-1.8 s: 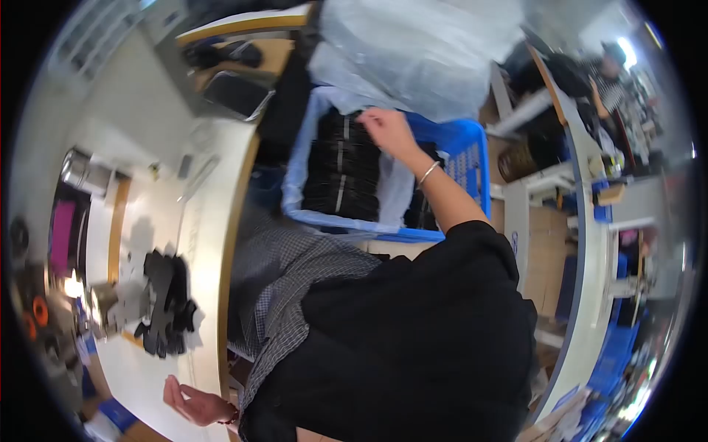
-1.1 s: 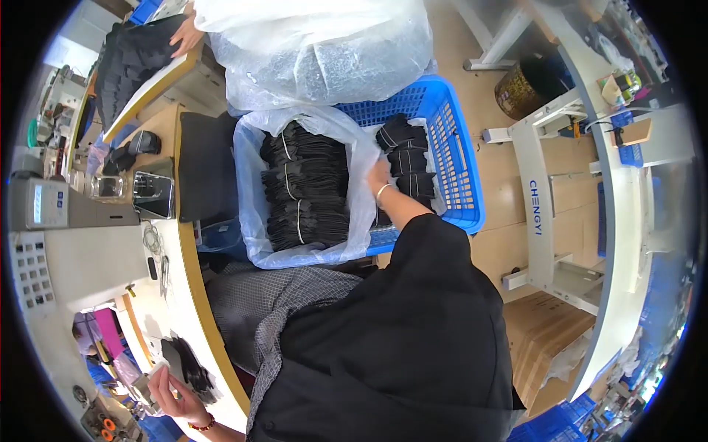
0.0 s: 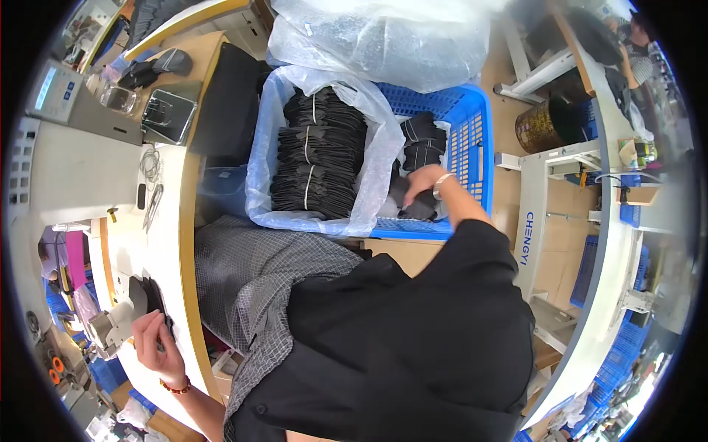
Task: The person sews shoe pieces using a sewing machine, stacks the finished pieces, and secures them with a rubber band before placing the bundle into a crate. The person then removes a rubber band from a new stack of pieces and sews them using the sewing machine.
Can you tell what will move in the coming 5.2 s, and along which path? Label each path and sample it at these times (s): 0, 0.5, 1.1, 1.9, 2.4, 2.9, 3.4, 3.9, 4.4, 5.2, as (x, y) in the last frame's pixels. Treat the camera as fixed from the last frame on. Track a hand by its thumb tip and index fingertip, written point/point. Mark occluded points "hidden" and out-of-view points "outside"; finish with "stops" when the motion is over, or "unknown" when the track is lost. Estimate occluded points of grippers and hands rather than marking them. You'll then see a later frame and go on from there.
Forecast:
stack of black oval shoe pieces: (416, 199) (232, 227) (207, 272) (163, 285) (179, 302) (172, 287) (126, 230) (113, 250) stops
pale rubber band: hidden (233, 245) (205, 293) (154, 307) (183, 323) (130, 193) hidden hidden hidden hidden
left hand: (157, 325)/(157, 317) (220, 317)/(175, 280) (180, 302)/(188, 248) (147, 323)/(158, 282) (155, 350)/(176, 305) (163, 331)/(145, 286) (136, 260)/(98, 239) (124, 284)/(91, 266) (155, 373)/(133, 360) (135, 357)/(132, 351)
right hand: (410, 206)/(412, 187) (235, 217)/(207, 220) (164, 266)/(172, 257) (159, 294)/(156, 294) (154, 253)/(160, 255) (126, 195)/(136, 193) (124, 212)/(113, 207) (122, 254)/(96, 245) (146, 211)/(140, 207) (126, 261)/(122, 261)

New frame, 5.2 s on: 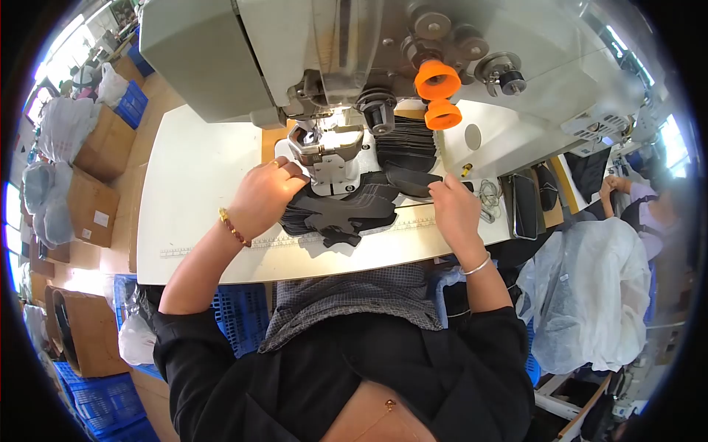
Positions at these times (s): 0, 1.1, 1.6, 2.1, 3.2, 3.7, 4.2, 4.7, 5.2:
black notched shoe piece: (301, 197) (306, 168) hidden hidden hidden hidden hidden hidden hidden
black oval shoe piece: (414, 181) (352, 169) hidden hidden hidden hidden hidden hidden hidden
left hand: (293, 189)/(302, 184) (294, 182)/(304, 168) (313, 169)/(308, 164) (311, 162)/(307, 159) (310, 163)/(309, 161) (310, 174)/(319, 156) (306, 164)/(307, 150) (334, 167)/(337, 165) (317, 176)/(333, 159)
right hand: (433, 195)/(436, 191) (352, 152)/(366, 144) (361, 167)/(371, 163) (361, 168)/(364, 143) (369, 168)/(376, 151) (372, 159)/(384, 154) (377, 144)/(373, 145) (378, 149)/(368, 148) (370, 159)/(384, 161)

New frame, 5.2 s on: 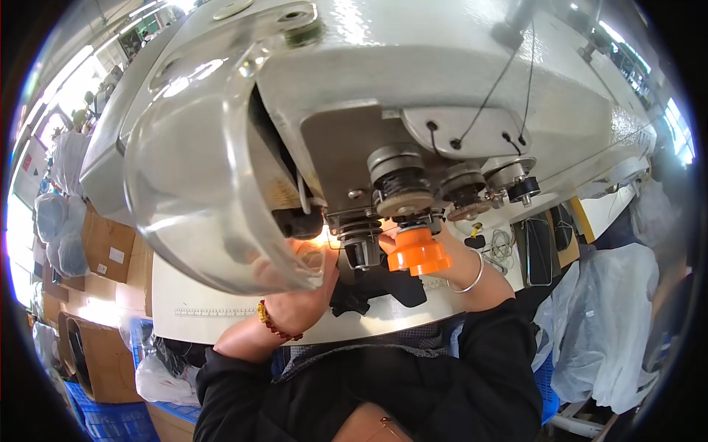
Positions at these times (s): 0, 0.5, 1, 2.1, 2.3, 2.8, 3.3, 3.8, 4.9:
left hand: (317, 265)/(330, 252) (305, 265)/(312, 244) (305, 267)/(310, 252) (295, 255)/(303, 236) (312, 262)/(304, 265) (314, 260)/(312, 256) (308, 256)/(307, 246) (308, 269)/(309, 264) (312, 274)/(308, 259)
right hand: (371, 243)/(385, 241) (358, 267)/(365, 264) (371, 258)/(365, 249) (360, 265)/(371, 258) (368, 263)/(375, 257) (365, 259)/(369, 258) (354, 272)/(341, 250) (355, 266)/(348, 252) (365, 255)/(380, 249)

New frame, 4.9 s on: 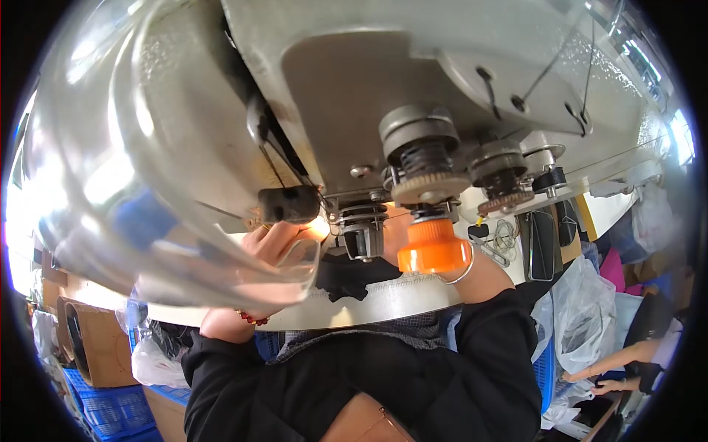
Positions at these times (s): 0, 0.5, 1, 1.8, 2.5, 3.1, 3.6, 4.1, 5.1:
black notched shoe piece: hidden hidden hidden hidden hidden hidden hidden (182, 221) (185, 249)
black oval shoe piece: hidden hidden hidden hidden hidden hidden hidden (192, 215) (195, 241)
black notched shoe piece: hidden hidden hidden hidden hidden hidden hidden (283, 322) (329, 319)
left hand: (308, 258)/(304, 242) (322, 245)/(315, 248) (321, 236)/(327, 236) (302, 237)/(304, 230) (299, 227)/(296, 217) (261, 188)/(273, 174) (209, 171)/(213, 158) (165, 233)/(163, 229) (298, 265)/(308, 260)
right hand: (366, 240)/(381, 234) (361, 242)/(364, 234) (349, 251)/(343, 235) (354, 243)/(339, 237) (369, 224)/(351, 217) (567, 392)/(461, 435) outside outside unknown

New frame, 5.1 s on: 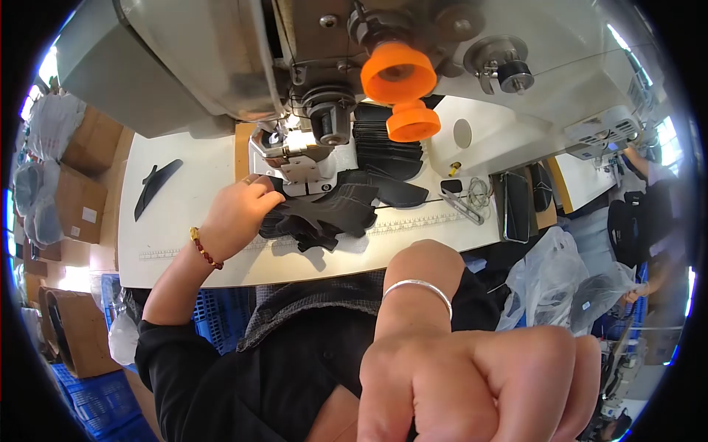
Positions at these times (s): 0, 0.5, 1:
black notched shoe piece: (290, 207) (310, 182) outside
left hand: (267, 207)/(276, 202) (265, 201)/(274, 188) (266, 177)/(281, 156)
right hand: outside (432, 220)/(419, 236) (395, 202)/(398, 184)

